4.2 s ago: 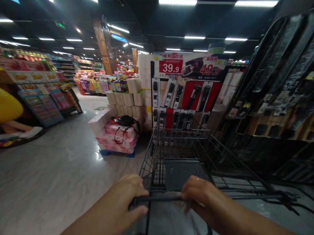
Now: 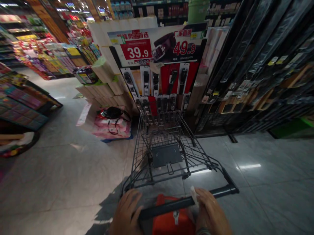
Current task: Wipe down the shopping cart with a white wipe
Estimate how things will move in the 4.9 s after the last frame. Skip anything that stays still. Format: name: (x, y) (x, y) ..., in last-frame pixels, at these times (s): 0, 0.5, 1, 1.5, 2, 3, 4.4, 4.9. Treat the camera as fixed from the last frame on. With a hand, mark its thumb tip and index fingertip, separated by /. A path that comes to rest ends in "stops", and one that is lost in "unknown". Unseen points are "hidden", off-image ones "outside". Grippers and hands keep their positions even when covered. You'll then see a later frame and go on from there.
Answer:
dark wire shopping cart: (167, 158) (165, 160) (168, 160) (171, 161) (170, 163) (167, 165) (166, 164) (160, 166)
white wipe: (194, 196) (148, 211) (153, 212) (216, 187) (213, 189) (187, 201) (215, 200) (217, 197)
left hand: (139, 206)/(141, 194) (132, 223)/(136, 209) (139, 223)/(142, 211) (143, 222)/(145, 211) (143, 224)/(144, 206) (146, 224)/(150, 208) (177, 207)/(179, 199) (168, 212)/(173, 201)
right hand: (204, 204)/(195, 197) (156, 220)/(145, 208) (162, 220)/(153, 212) (219, 195)/(214, 186) (219, 205)/(216, 190) (202, 213)/(188, 202) (223, 208)/(211, 196) (218, 189)/(214, 188)

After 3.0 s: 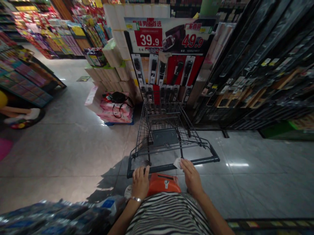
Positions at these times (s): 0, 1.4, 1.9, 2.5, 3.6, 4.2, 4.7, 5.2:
dark wire shopping cart: (165, 139) (164, 139) (159, 139) (158, 140) (156, 139) (157, 139) stops
white wipe: (178, 163) (199, 164) (200, 162) (201, 160) (199, 167) (201, 159) (177, 167) (199, 166)
left hand: (145, 175)/(149, 167) (169, 169)/(172, 164) (163, 171)/(167, 165) (169, 174)/(169, 169) (165, 170)/(165, 166) unknown
right hand: (188, 172)/(179, 163) (203, 169)/(196, 162) (202, 156)/(200, 157) (201, 157)/(203, 166) (202, 166)/(197, 165) (201, 161)/(198, 165) (183, 172)/(176, 166) (205, 169)/(200, 162)

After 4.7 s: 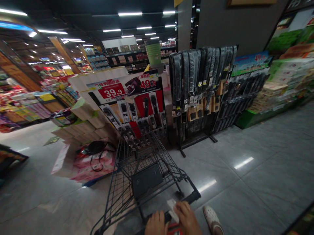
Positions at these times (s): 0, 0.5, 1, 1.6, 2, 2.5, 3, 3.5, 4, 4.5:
dark wire shopping cart: (146, 180) (147, 180) (149, 177) (148, 178) (149, 177) (159, 172) (165, 168) (167, 166) (172, 160) (174, 157)
white wipe: (173, 209) (194, 194) (171, 205) (183, 196) (180, 198) (181, 198) (196, 181) (198, 181) (203, 178) (202, 184)
right hand: (181, 213)/(171, 209) (201, 195)/(194, 189) (178, 210)/(168, 200) (189, 200)/(180, 194) (188, 199)/(178, 193) (188, 202)/(179, 196) (198, 184)/(194, 179) (196, 187)/(197, 181) (199, 178)/(199, 185) (199, 182)/(198, 184)

